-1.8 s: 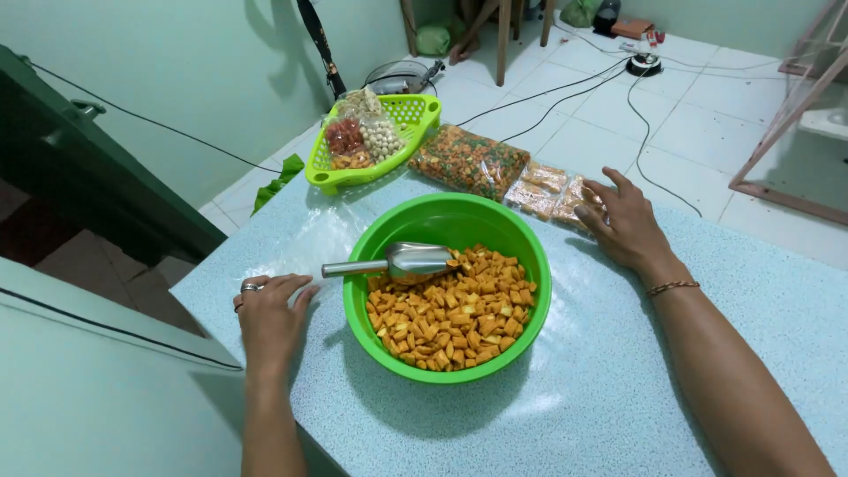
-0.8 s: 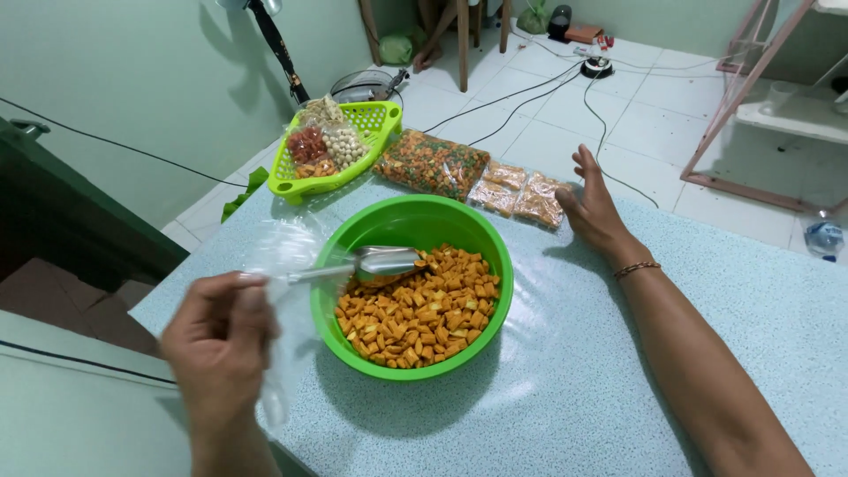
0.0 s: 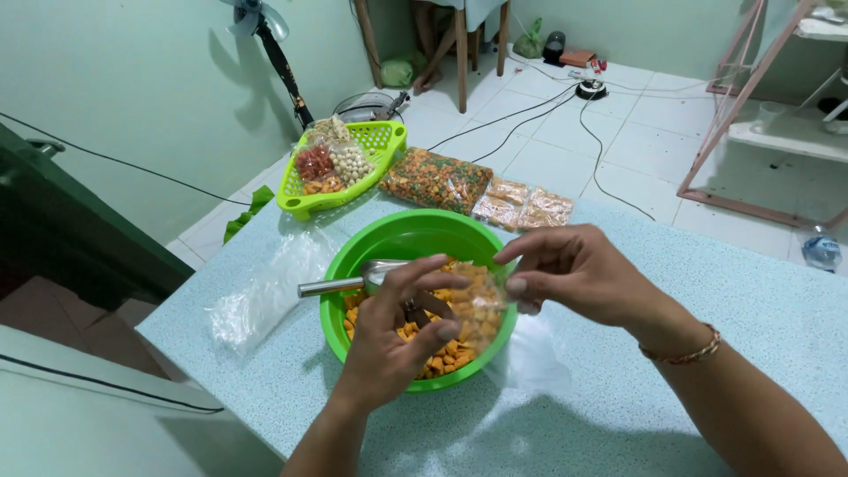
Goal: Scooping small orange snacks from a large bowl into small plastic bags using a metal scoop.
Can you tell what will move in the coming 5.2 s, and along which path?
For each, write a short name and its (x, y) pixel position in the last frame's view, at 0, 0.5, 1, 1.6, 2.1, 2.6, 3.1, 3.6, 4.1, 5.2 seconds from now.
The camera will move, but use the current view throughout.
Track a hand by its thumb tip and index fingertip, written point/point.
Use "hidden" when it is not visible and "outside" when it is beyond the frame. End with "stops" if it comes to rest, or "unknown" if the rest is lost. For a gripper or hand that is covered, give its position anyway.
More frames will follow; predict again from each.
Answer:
small clear plastic bag: (504, 325) (478, 385) (489, 387) (461, 391) (493, 379) (467, 392) (539, 407) (505, 399) (510, 432) (515, 361)
left hand: (457, 323)/(443, 260) (447, 329)/(478, 301) (445, 331)/(446, 348) (435, 326)/(446, 333) (478, 346)/(458, 350) (444, 334)/(418, 366) (485, 413)/(463, 345) (461, 352)/(460, 329) (481, 444)/(473, 420) (462, 334)/(477, 323)
right hand: (514, 288)/(495, 266) (490, 346)/(488, 338) (482, 328)/(485, 330) (519, 371)/(503, 350) (503, 340)/(530, 341) (522, 346)/(457, 325) (510, 342)/(496, 344) (502, 336)/(497, 344) (523, 381)/(493, 377) (486, 345)/(470, 308)

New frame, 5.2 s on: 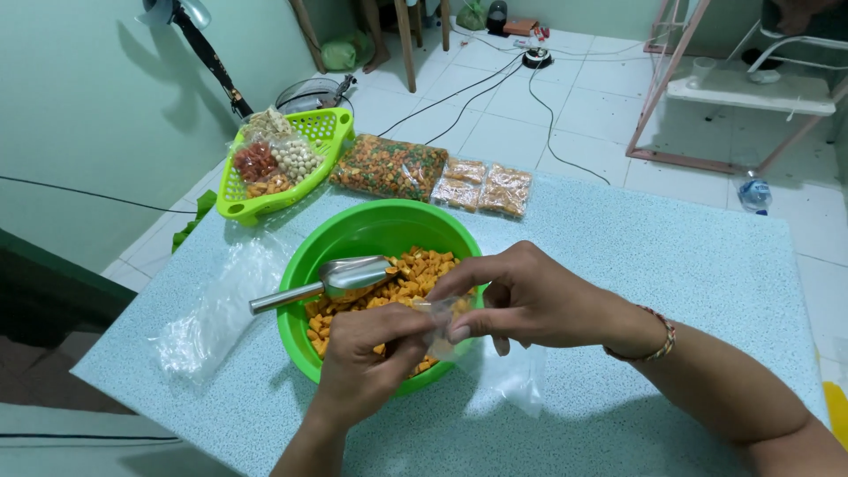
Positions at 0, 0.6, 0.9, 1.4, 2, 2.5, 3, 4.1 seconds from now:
small clear plastic bag: (488, 355) (500, 372) (488, 349) (475, 368) (430, 290) (408, 304) (444, 318) (441, 326)
left hand: (430, 333)/(445, 321) (466, 347)/(462, 318) (467, 363)/(454, 310) (459, 358)/(455, 326) (428, 321)/(393, 279) (427, 334)/(392, 267) (464, 340)/(439, 290) (462, 343)/(451, 305)
right hand: (456, 344)/(435, 307) (451, 347)/(428, 323) (467, 316)/(452, 306) (455, 335)/(427, 339) (459, 297)/(433, 206) (467, 316)/(428, 255) (463, 343)/(429, 206) (443, 332)/(417, 258)

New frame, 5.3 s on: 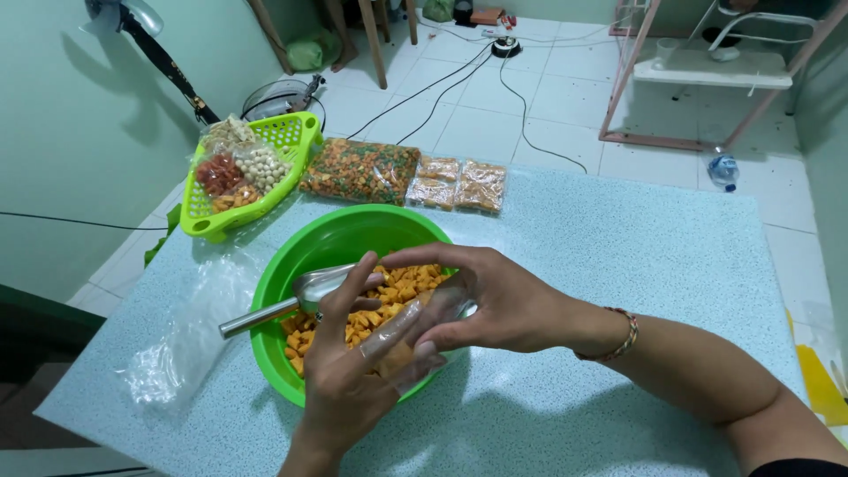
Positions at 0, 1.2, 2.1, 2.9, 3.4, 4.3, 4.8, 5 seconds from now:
left hand: (438, 352)/(417, 307) (434, 350)/(405, 300) (430, 355)/(409, 309) (425, 331)/(409, 308) (409, 322)/(416, 301) (395, 336)/(404, 318) (427, 355)/(397, 300) (433, 362)/(411, 310)
right hand: (420, 350)/(381, 264) (433, 267)/(417, 266) (474, 354)/(410, 218) (437, 319)/(413, 241) (443, 266)/(434, 227) (434, 299)/(411, 236) (435, 285)/(422, 253) (440, 299)/(423, 250)

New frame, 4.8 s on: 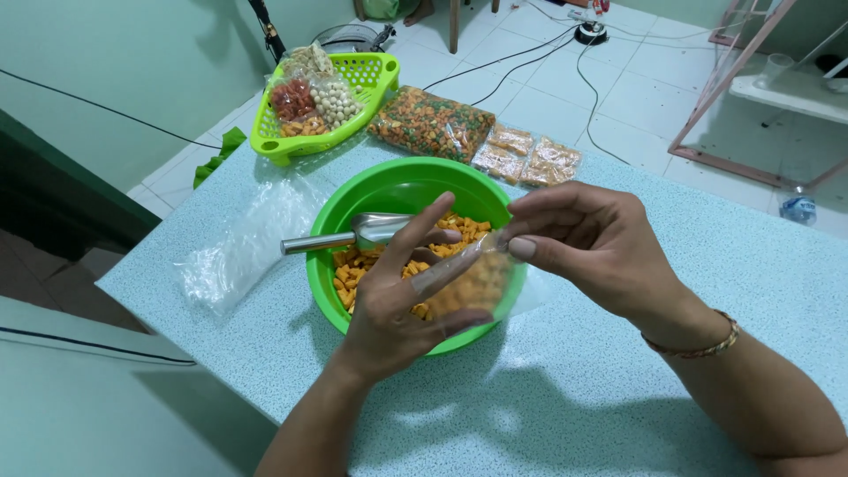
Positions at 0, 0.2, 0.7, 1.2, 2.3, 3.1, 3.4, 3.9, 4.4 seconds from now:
small clear plastic bag: (480, 282) (489, 298) (490, 298) (489, 291) (468, 278) (473, 276) (488, 302) (520, 328) (520, 317)
left hand: (489, 316)/(477, 252) (493, 323)/(489, 266) (495, 327)/(492, 271) (492, 320)/(488, 266) (482, 317)/(470, 245) (472, 308)/(470, 255) (502, 356)/(505, 288) (515, 342)/(473, 324) (497, 341)/(481, 329)
right hand: (516, 248)/(508, 213) (515, 264)/(506, 212) (522, 253)/(510, 226) (533, 223)/(508, 217) (504, 288)/(479, 227) (513, 297)/(476, 230) (521, 398)/(476, 333) (522, 371)/(554, 330) (537, 379)/(510, 297)

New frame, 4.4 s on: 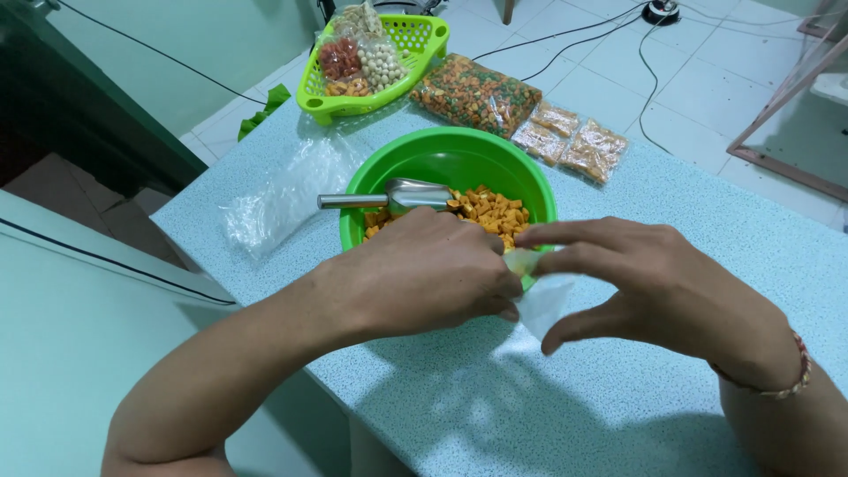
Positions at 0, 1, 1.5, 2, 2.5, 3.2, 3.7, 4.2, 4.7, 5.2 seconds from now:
small clear plastic bag: (538, 291) (548, 254) (564, 267) (501, 374) (460, 400) (463, 386) (464, 388) (465, 391) (474, 367) (480, 360)
metal scoop: (404, 199) (404, 199) (404, 199) (403, 203) (428, 181) (462, 170) (449, 169) (431, 176) (435, 166) (434, 187)
left hand: (513, 311)/(499, 299) (520, 258)/(544, 252) (522, 278)/(525, 284) (387, 184)/(372, 172) (464, 182)/(420, 164) (475, 202)/(491, 159) (452, 209)/(480, 155) (441, 166)/(440, 135) (447, 174)/(438, 110) (427, 159)/(442, 137)
right hand: (547, 352)/(531, 270) (529, 229)/(540, 201) (518, 302)/(512, 218) (495, 437)/(432, 356) (468, 429)/(420, 389) (483, 409)/(421, 390) unknown

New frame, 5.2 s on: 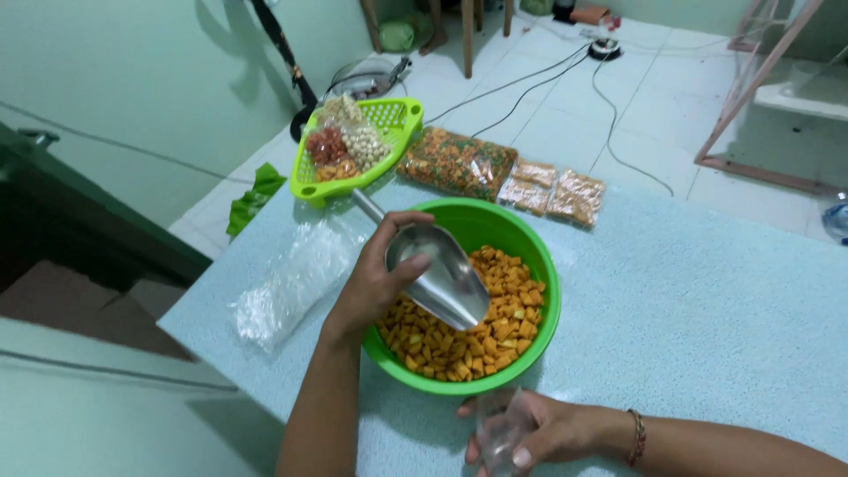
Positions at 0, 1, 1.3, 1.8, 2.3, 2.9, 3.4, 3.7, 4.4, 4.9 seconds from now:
small clear plastic bag: (504, 431) (495, 439) (495, 438) (493, 436) (492, 435) (485, 433) (484, 434) (482, 439) (490, 457) (491, 453)
metal scoop: (431, 268) (428, 278) (425, 284) (425, 296) (420, 312) (430, 318) (438, 328) (446, 343) (483, 381) (472, 358)
left hand: (422, 248)/(431, 221) (421, 261)/(444, 241) (418, 250)/(442, 236) (417, 261)/(445, 250) (430, 299)/(444, 281) (432, 305)/(455, 278) (439, 325)/(464, 292) (453, 359)/(474, 319) (503, 462)/(520, 402) (494, 412)/(502, 349)
right hand: (515, 454)/(457, 416) (510, 452)/(450, 422) (511, 451)/(451, 413) (520, 386)/(449, 408) (502, 452)/(446, 410) (486, 447)/(441, 408) (485, 432)/(440, 406) (486, 445)/(456, 434) (507, 454)/(470, 468) (508, 471)/(455, 454)

